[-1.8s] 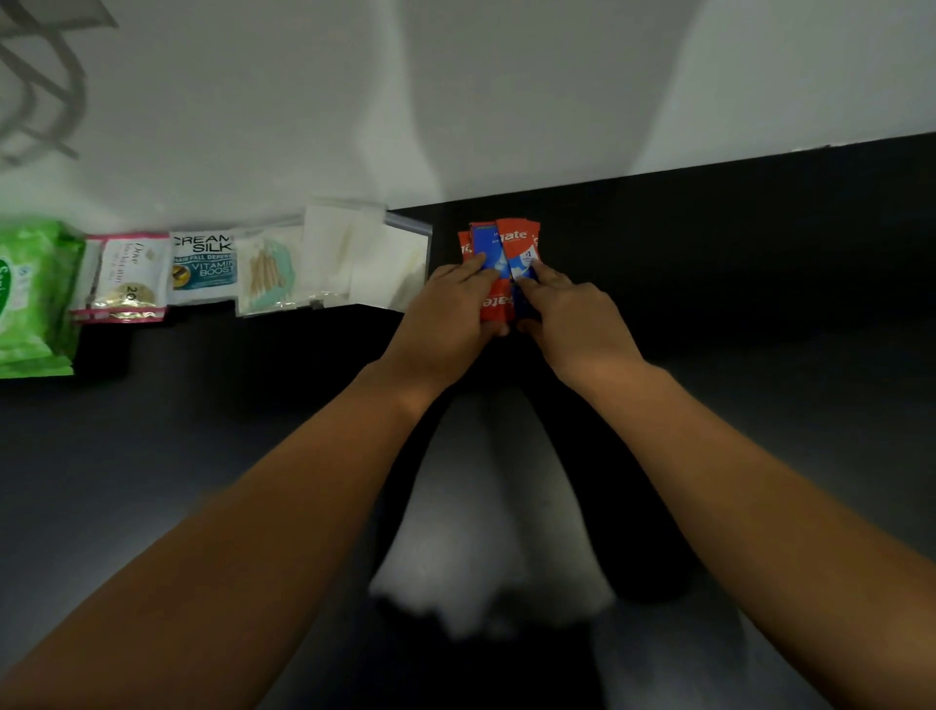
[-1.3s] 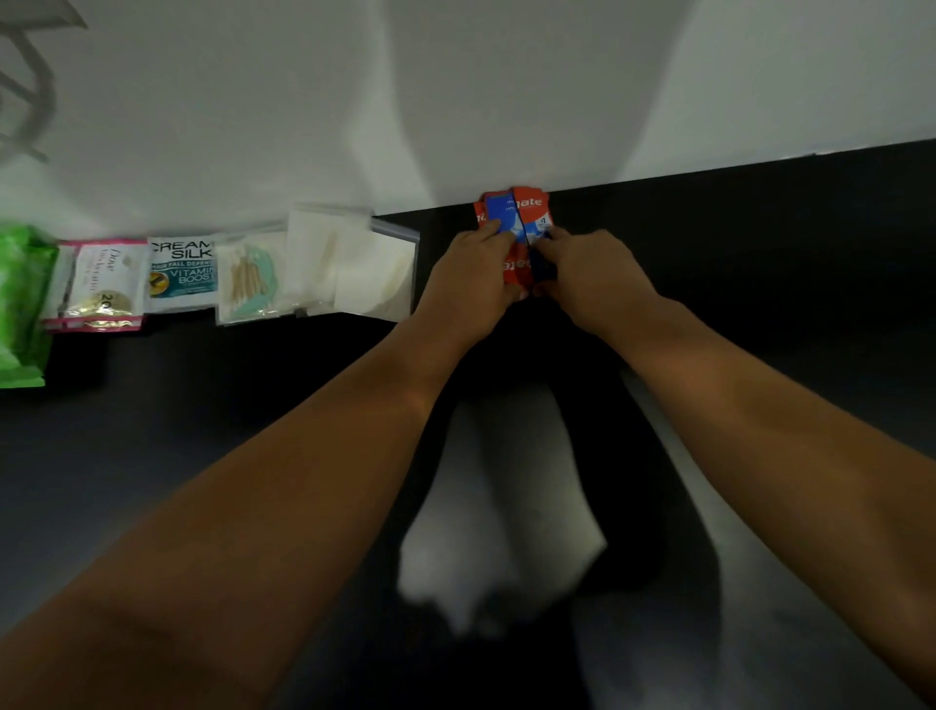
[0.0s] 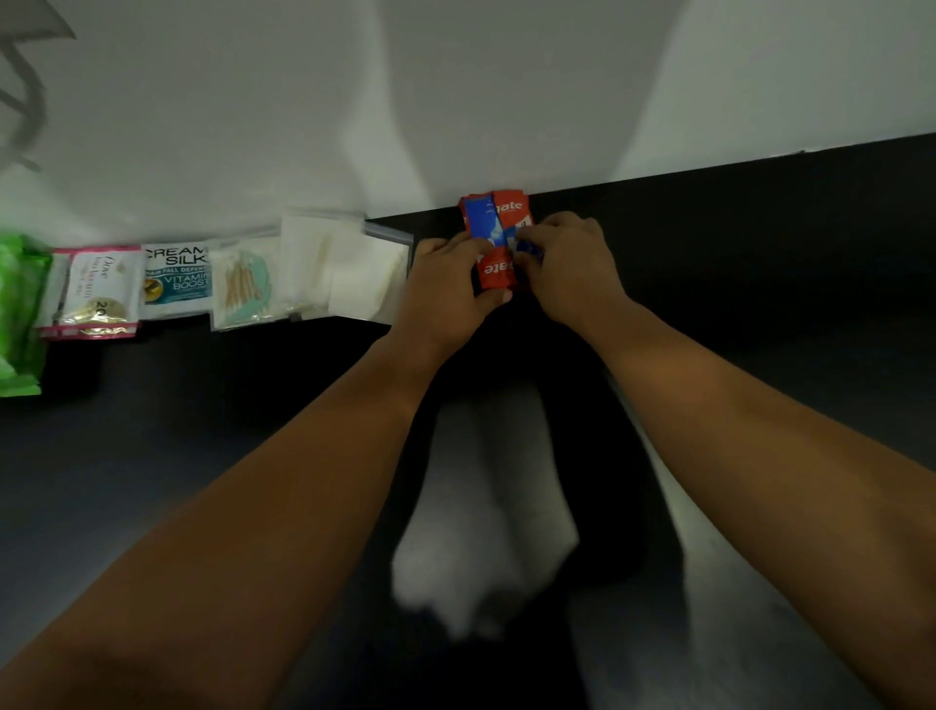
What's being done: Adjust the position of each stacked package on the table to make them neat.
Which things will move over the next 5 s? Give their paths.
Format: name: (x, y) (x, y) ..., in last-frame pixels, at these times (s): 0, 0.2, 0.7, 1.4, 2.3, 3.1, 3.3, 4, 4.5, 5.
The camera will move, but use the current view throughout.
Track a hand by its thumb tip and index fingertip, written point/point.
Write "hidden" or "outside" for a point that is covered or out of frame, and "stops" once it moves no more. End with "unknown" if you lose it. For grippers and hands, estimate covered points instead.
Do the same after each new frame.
stack of clear packets with white tissue: (344, 268) (344, 268) (366, 271) (332, 266) (374, 310) (416, 283) (411, 258) (411, 247) stops
left hand: (510, 291)/(487, 244) (506, 285)/(488, 242) (352, 239)/(340, 214) (281, 247)/(275, 268) (352, 339)/(354, 328) (404, 317)/(385, 290) (397, 275)/(380, 267) (375, 267)/(349, 257) (208, 319)/(204, 311) (224, 336)/(236, 321)
right hand: (520, 253)/(523, 224) (521, 256)/(522, 221) (437, 268)/(436, 231) (347, 299)/(344, 273) (397, 335)/(392, 297) (448, 324)/(459, 286) (432, 286)/(438, 260) (421, 276)/(438, 230) (262, 311)/(261, 289) (267, 329)/(252, 303)

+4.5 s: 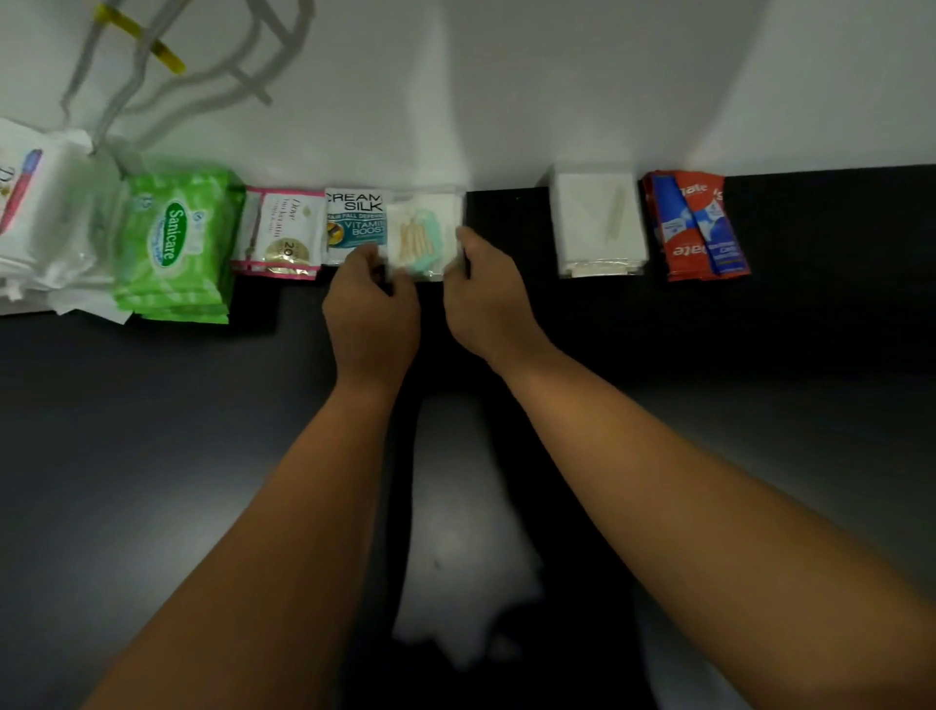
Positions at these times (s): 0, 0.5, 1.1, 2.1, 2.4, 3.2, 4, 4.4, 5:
stack of clear packets with cotton swabs and floss picks: (424, 236) (424, 246) (470, 334) (486, 232) stops
white and teal Cream Silk sachet stack: (355, 224) (355, 224) (355, 224) (355, 224) (355, 224) (357, 225) (372, 295) (378, 341) (376, 333)
left hand: (396, 270)/(389, 262) (413, 288)/(421, 275) (459, 404)/(438, 344) (469, 277)/(465, 246) (475, 273)/(470, 238) (361, 276)/(352, 186) (370, 337)/(370, 274) (375, 380)/(371, 310) (366, 384)/(354, 337)
right hand: (452, 268)/(443, 246) (452, 287)/(434, 259) (506, 391)/(522, 332) (516, 283)/(518, 233) (517, 287)/(521, 231) (375, 271)/(380, 233) (391, 326)/(389, 273) (401, 390)/(398, 341) (415, 379)/(421, 352)

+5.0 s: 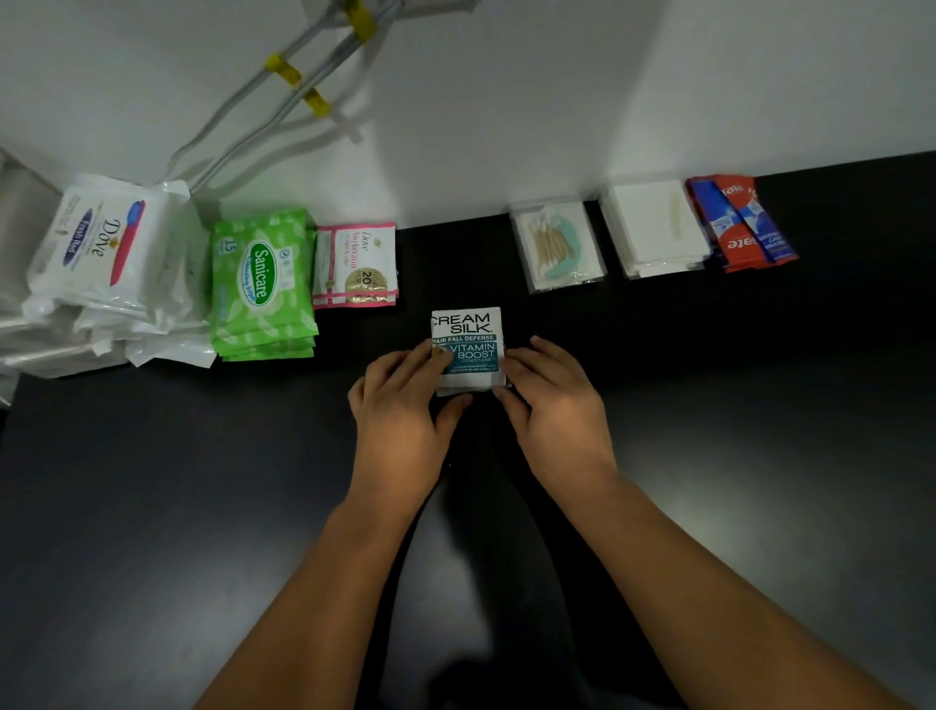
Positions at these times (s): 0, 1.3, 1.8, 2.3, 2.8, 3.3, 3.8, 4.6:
white and teal Cream Silk sachet stack: (468, 348) (464, 241) stops
pink and white Dove sachet stack: (355, 265) (355, 265) (358, 258) (361, 249) (366, 252) (391, 348) (393, 356) (389, 277)
left hand: (462, 399)/(445, 354) (459, 267)/(447, 250) (390, 269)/(358, 254) (386, 252)/(367, 270) (373, 271)/(366, 276) (406, 370)/(381, 361) (412, 390)/(369, 352) (384, 326)/(374, 288)
right hand: (507, 390)/(509, 362) (501, 301)/(503, 250) (419, 288)/(415, 272) (389, 219)/(366, 253) (396, 204)/(360, 252) (438, 323)/(392, 344) (438, 333)/(389, 355) (407, 299)/(389, 290)

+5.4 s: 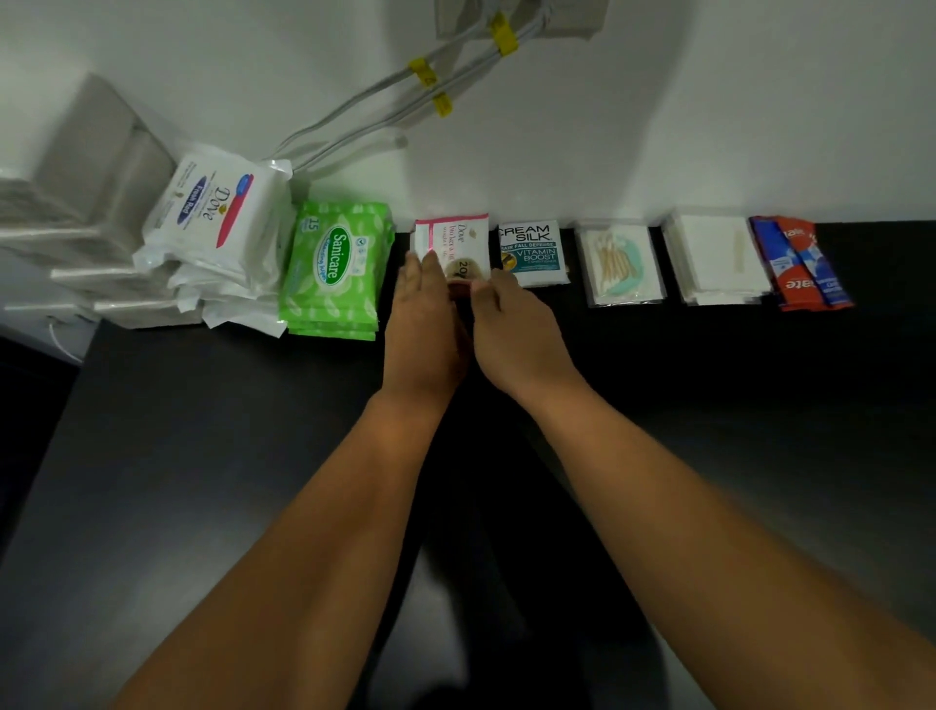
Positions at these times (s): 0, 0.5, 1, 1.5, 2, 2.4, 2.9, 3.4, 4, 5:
red and blue toothpaste sachet stack: (799, 263) (799, 263) (799, 263) (799, 263) (799, 263) (799, 263) (799, 263) (799, 263) (799, 263) (821, 259)
green Sanicare wipes pack stack: (338, 262) (338, 262) (341, 262) (349, 309) (348, 279) (354, 323) (349, 320) (345, 298) (348, 254) (364, 257)
left hand: (453, 302)/(433, 260) (304, 336)/(285, 323) (314, 335)/(302, 307) (314, 386)/(305, 354) (306, 328)/(322, 324) (318, 388)/(334, 375) (319, 335)/(338, 318) (324, 367)/(331, 330) (337, 319)/(337, 294) (864, 296)/(838, 277)
right hand: (479, 278)/(473, 286) (417, 320)/(422, 324) (362, 294)/(345, 294) (372, 350)/(369, 337) (375, 311)/(362, 303) (385, 366)/(365, 341) (377, 336)/(356, 306) (386, 350)/(360, 327) (379, 308)/(364, 291) (896, 276)/(874, 261)

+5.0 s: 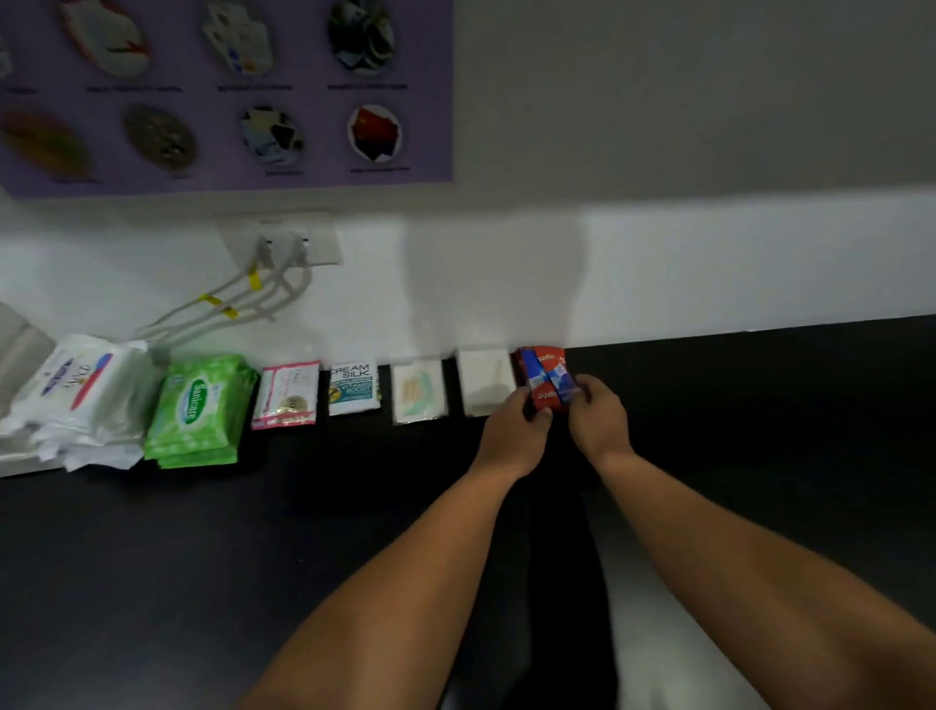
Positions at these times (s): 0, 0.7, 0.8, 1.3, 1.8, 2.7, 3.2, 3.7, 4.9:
red and blue toothpaste sachet stack: (548, 378) (548, 370) (546, 371) (542, 372) (542, 371) (571, 388) (573, 368) (588, 377) (588, 377)
stack of clear packets with white tissue: (486, 379) (486, 379) (486, 379) (479, 380) (481, 380) (481, 380) (481, 380) (481, 381) (513, 399)
left hand: (547, 407)/(542, 393) (561, 377)/(549, 373) (549, 377)/(541, 374) (502, 393)/(486, 379) (551, 375)/(546, 366) (578, 389)/(577, 386) (585, 357)/(579, 367) (470, 374)/(454, 363) (502, 416)/(501, 416)
right hand: (579, 389)/(576, 378) (544, 396)/(549, 361) (537, 404)/(540, 363) (536, 401)/(537, 366) (540, 398)/(542, 361) (575, 430)/(569, 384) (579, 409)/(568, 362) (529, 377)/(535, 355) (534, 406)/(531, 404)

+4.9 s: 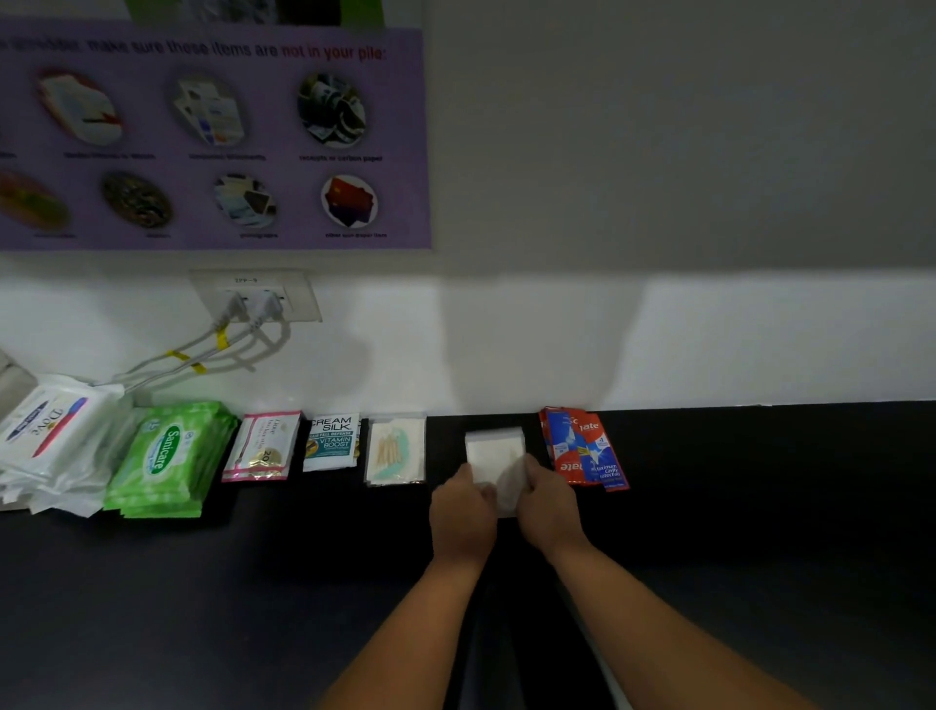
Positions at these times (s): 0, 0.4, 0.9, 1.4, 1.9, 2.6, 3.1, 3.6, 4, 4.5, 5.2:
stack of clear packets with white tissue: (496, 468) (501, 452) (504, 439) stops
stack of clear packets with cotton swabs and floss picks: (396, 449) (396, 449) (396, 449) (395, 444) (397, 446) (428, 476) (434, 443) (431, 445) stops
white and teal Cream Silk sachet stack: (332, 442) (332, 442) (332, 442) (332, 442) (332, 442) (332, 442) (332, 442) (332, 442) (331, 439) (335, 468) (363, 500)
left hand: (481, 488)/(480, 487) (494, 468)/(491, 475) (501, 452)/(492, 446) (408, 449)/(404, 431) (379, 467)/(383, 465) (411, 495)/(420, 489) (419, 451)/(429, 455) (358, 468)/(356, 453) (332, 464)/(332, 447) (320, 500)/(329, 473) (350, 540)/(341, 499)
right hand: (516, 479)/(514, 476) (528, 464)/(532, 443) (527, 449)/(523, 436) (474, 451)/(472, 427) (411, 481)/(399, 462) (441, 515)/(431, 485) (443, 466)/(430, 456) (393, 469)/(406, 442) (343, 455)/(333, 451) (333, 493)/(318, 477) (368, 551)/(383, 529)

